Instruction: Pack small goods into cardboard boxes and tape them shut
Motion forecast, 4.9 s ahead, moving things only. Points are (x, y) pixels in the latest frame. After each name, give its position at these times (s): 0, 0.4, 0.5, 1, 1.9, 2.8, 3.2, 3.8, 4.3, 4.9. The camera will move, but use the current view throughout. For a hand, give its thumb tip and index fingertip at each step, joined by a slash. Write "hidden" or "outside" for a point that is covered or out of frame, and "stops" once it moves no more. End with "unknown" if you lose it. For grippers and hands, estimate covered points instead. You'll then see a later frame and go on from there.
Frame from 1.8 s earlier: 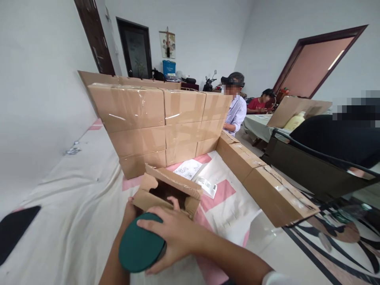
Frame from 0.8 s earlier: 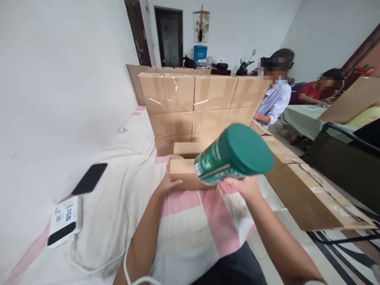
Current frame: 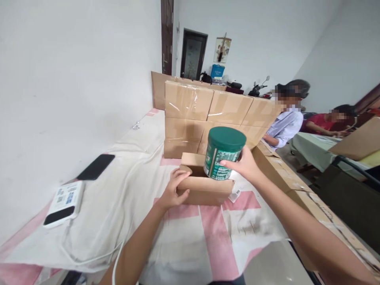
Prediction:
green canister with lid: (223, 153) (202, 176) (201, 177) (198, 184) (205, 188) (205, 188) (205, 188) (197, 192) stops
small cardboard box: (205, 184) (207, 186) (207, 188) (204, 187) (205, 187) (204, 188) (205, 189) (200, 190) (198, 190) (198, 187)
left hand: (189, 189)/(190, 172) (193, 199)/(194, 186) (193, 201)/(197, 189) (172, 192)/(172, 168) (186, 192)/(188, 184) (189, 200)/(186, 193) (189, 203)/(188, 189) (181, 201)/(180, 188) (176, 199)/(176, 188) (179, 182)/(173, 159)
right hand: (219, 160)/(226, 137) (209, 190)/(200, 163) (208, 192)/(199, 168) (208, 186)/(197, 177) (217, 179)/(225, 184) (223, 179)/(223, 182) (221, 185)/(217, 181) (212, 197)/(203, 186) (214, 186)/(217, 190) (226, 193)/(223, 162)

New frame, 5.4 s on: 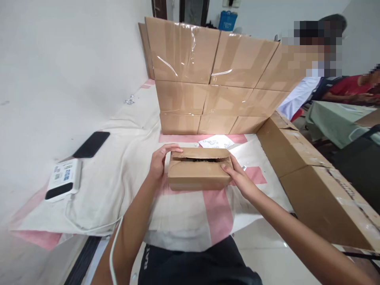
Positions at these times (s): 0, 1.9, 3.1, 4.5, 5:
small cardboard box: (199, 169) (187, 164) stops
strip of clear tape: hidden (248, 171) (249, 172) (249, 182) (256, 182)
left hand: (164, 148)/(176, 147) (245, 174)/(233, 153) (244, 175)/(233, 154) (242, 174)/(234, 155) (243, 176)/(236, 155)
right hand: (222, 163)/(224, 148) (252, 176)/(267, 189) (252, 171)/(271, 184) (247, 184)/(263, 195) (258, 179)/(277, 198)

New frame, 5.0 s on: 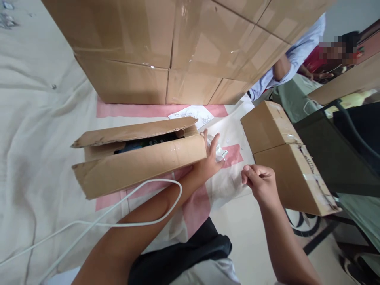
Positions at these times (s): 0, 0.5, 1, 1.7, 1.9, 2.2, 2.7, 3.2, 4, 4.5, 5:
small cardboard box: (141, 156) (141, 156) (141, 156) (141, 156) (141, 156) (141, 156) (141, 156) (141, 156) (158, 156) (166, 164) (165, 176)
strip of clear tape: (240, 169) (242, 159) (245, 158) (239, 209) (224, 223) (210, 227) (188, 234) (183, 229) (214, 185) (175, 163) (179, 161)
left hand: (224, 158)/(218, 135) (228, 155)/(225, 157) (226, 157)/(226, 159) (244, 218)/(234, 209) (223, 238)/(214, 211) (204, 237)/(207, 221) (188, 230)/(192, 236) (162, 224)/(172, 230) (121, 167)/(135, 150) (177, 196)/(171, 175) (165, 165)/(170, 148)
right hand: (244, 167)/(261, 185) (246, 158)/(251, 174) (245, 159)/(246, 173) (251, 217)/(259, 216) (234, 244)/(249, 230) (222, 255)/(235, 234) (191, 250)/(214, 244) (189, 245)/(215, 233) (219, 190)/(238, 200) (180, 150)/(205, 167) (192, 168)/(215, 166)

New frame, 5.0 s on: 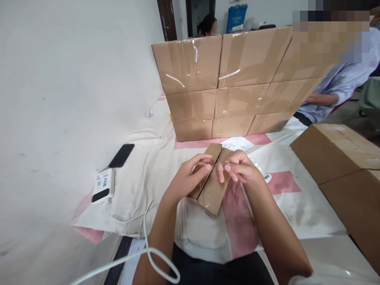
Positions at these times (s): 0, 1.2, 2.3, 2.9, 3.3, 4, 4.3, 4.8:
strip of clear tape: (217, 166) (221, 166) (214, 171) (214, 172) (215, 174) (217, 172) (210, 167) (209, 167)
left hand: (210, 168)/(213, 162) (214, 173)/(218, 172) (205, 167)/(205, 173) (204, 167)/(204, 174) (206, 169)/(204, 174) (206, 166)/(205, 171) (201, 162)/(199, 169) (199, 162)/(197, 168)
right hand: (223, 168)/(242, 174) (226, 170)/(248, 178) (224, 173)/(242, 183) (224, 174)/(240, 187) (224, 175)/(240, 188) (225, 173)/(240, 189) (220, 168)/(226, 182) (219, 167)/(223, 179)

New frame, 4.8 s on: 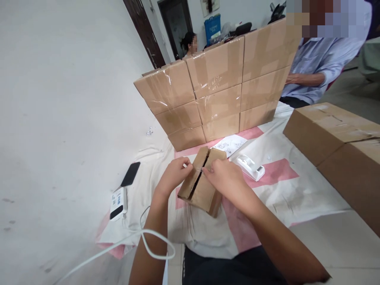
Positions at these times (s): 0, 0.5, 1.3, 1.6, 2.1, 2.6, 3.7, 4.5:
small cardboard box: (202, 180) (203, 181) (204, 181) (204, 181) (202, 180) (201, 182) (200, 181) (193, 178)
left hand: (189, 166)/(188, 172) (191, 169)/(190, 174) (196, 167)/(191, 169) (200, 169)/(194, 171) (198, 169)/(191, 173) (197, 169)/(191, 173) (195, 168)/(190, 172) (197, 162)/(195, 160)
right hand: (206, 168)/(213, 177) (207, 170)/(213, 177) (209, 170)/(215, 178) (209, 170)/(216, 179) (212, 171)/(219, 179) (207, 176)/(201, 173) (207, 192)/(205, 179) (250, 142)/(243, 139)

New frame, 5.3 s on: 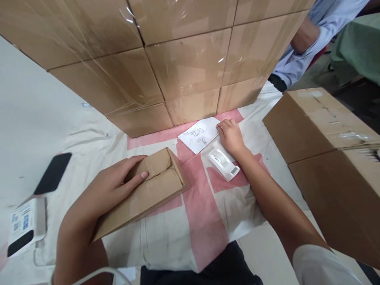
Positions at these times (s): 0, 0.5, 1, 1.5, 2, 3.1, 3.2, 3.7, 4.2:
strip of clear tape: (142, 190) (139, 196) (137, 197) (137, 197) (137, 197) (137, 197) (136, 197) (137, 199) (126, 209)
small paper label: hidden hidden hidden hidden (215, 135) (216, 134) (216, 132) (198, 165) (189, 181)
left hand: (145, 172)/(148, 159) (145, 173)/(147, 160) (144, 174)/(146, 160) (144, 174)/(146, 160) (144, 173)/(145, 160) (145, 173)/(145, 160) (145, 173)/(146, 161) (144, 175)/(145, 162) (139, 181)/(142, 167)
right hand: (219, 128)/(215, 129) (219, 131)/(212, 127) (216, 132)/(216, 126) (218, 134)/(209, 135) (219, 136)/(211, 134) (221, 135)/(213, 134) (220, 134)/(214, 131) (201, 164)/(198, 168) (191, 185)/(189, 185)

